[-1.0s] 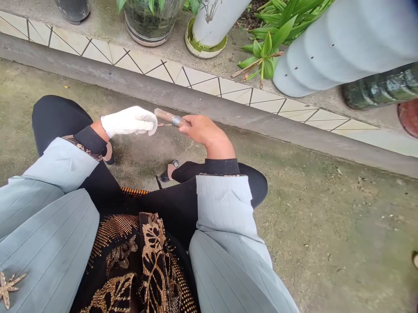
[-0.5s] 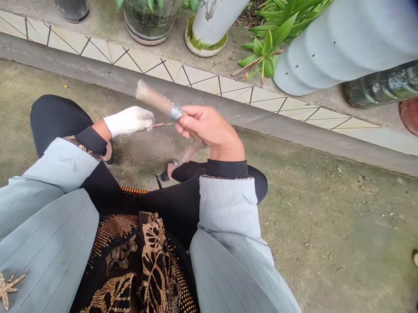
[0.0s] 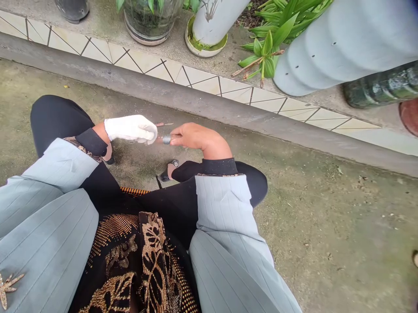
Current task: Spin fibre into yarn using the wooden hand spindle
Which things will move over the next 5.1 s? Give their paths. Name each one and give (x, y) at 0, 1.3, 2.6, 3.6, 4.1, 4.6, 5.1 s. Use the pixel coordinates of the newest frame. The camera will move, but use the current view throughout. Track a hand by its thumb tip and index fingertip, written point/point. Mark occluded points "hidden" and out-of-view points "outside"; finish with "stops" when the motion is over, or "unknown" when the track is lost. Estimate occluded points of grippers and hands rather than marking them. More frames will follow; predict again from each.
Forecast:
wooden hand spindle wound with grey thread: (167, 139) (166, 155) (173, 139) (188, 114) (183, 91) (215, 61) (185, 100)
left hand: (154, 138)/(150, 144) (151, 131)/(150, 137) (142, 111)/(142, 114) (153, 126)/(151, 133) (157, 117)/(154, 123) (154, 90)/(153, 99) (158, 118)/(155, 126)
right hand: (172, 144)/(173, 146) (173, 155)/(173, 156) (174, 144)/(170, 143) (183, 125)/(179, 127) (184, 97)/(187, 100) (215, 67)/(204, 82) (186, 108)/(186, 111)

